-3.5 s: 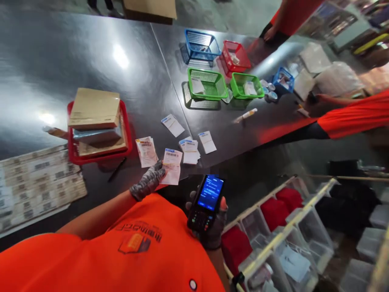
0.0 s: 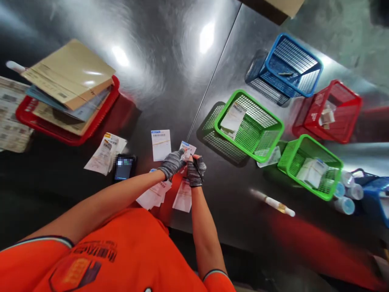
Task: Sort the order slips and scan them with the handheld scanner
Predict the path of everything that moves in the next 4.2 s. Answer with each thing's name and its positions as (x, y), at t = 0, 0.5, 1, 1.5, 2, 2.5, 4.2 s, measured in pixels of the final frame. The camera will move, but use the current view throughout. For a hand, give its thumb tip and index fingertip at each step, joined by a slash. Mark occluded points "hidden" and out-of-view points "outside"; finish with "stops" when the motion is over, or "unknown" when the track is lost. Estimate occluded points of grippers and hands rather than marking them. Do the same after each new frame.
black pen: (197, 168) (195, 167) (195, 166) (195, 168) (196, 168) (196, 169) (224, 178)
small bundle of order slips: (187, 152) (187, 152) (187, 151) (188, 152) (188, 151) (187, 151) (178, 149)
right hand: (190, 156)/(190, 157) (189, 155)/(187, 157) (191, 155)/(189, 157) (191, 156)/(189, 157) (191, 157)/(189, 159) (190, 157)/(189, 159) (216, 160)/(213, 156)

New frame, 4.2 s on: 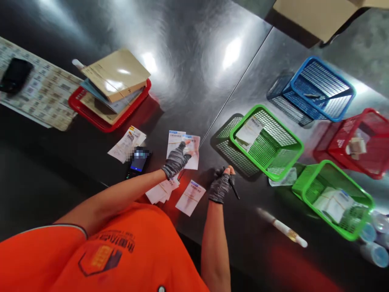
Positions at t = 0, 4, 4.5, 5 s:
black pen: (233, 187) (188, 215) stops
small bundle of order slips: (191, 152) (170, 145) stops
stack of order slips: (162, 191) (165, 178) (165, 174) (151, 198)
right hand: (227, 168)/(224, 164) (157, 179)/(175, 169) (157, 181)/(173, 166) (156, 201)/(164, 180)

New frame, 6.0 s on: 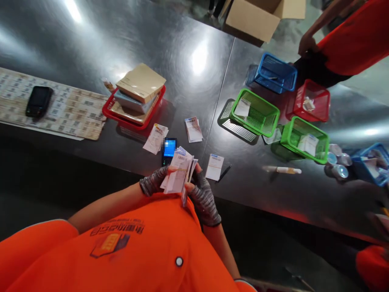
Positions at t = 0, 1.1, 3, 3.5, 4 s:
stack of order slips: (180, 172) (186, 177) (183, 178) (204, 183) (206, 171)
small bundle of order slips: hidden hidden hidden (185, 177) (183, 169)
left hand: (177, 169)/(194, 174) (169, 166)/(187, 170) (182, 187)/(195, 181) (181, 186)/(197, 175) (181, 162)/(191, 167)
right hand: (186, 182)/(191, 160) (203, 176)/(196, 166) (179, 191)/(189, 167) (207, 190)/(202, 171) (201, 176)/(208, 163)

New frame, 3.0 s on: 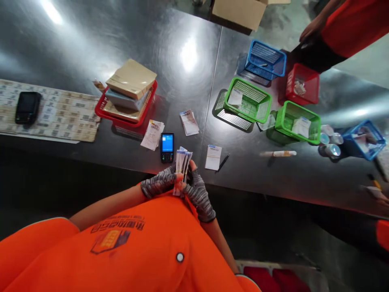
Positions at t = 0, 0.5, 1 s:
stack of order slips: (183, 168) (204, 171) (205, 161)
left hand: (182, 175)/(194, 170) (182, 176)/(197, 164) (180, 154)/(190, 158)
right hand: (180, 181)/(188, 158) (207, 176)/(201, 160) (201, 166)/(206, 153)

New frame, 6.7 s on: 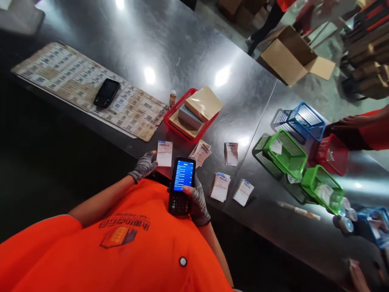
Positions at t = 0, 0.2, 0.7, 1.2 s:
handheld scanner with blue screen: (182, 186) (181, 184) (182, 185) (168, 183)
left hand: (157, 162)/(157, 152) (159, 163)/(160, 155) (162, 168)/(170, 157) (167, 146)/(164, 145)
right hand: (183, 185)/(182, 172) (198, 176)/(176, 175) (193, 177)/(177, 176) (174, 172)/(161, 175)

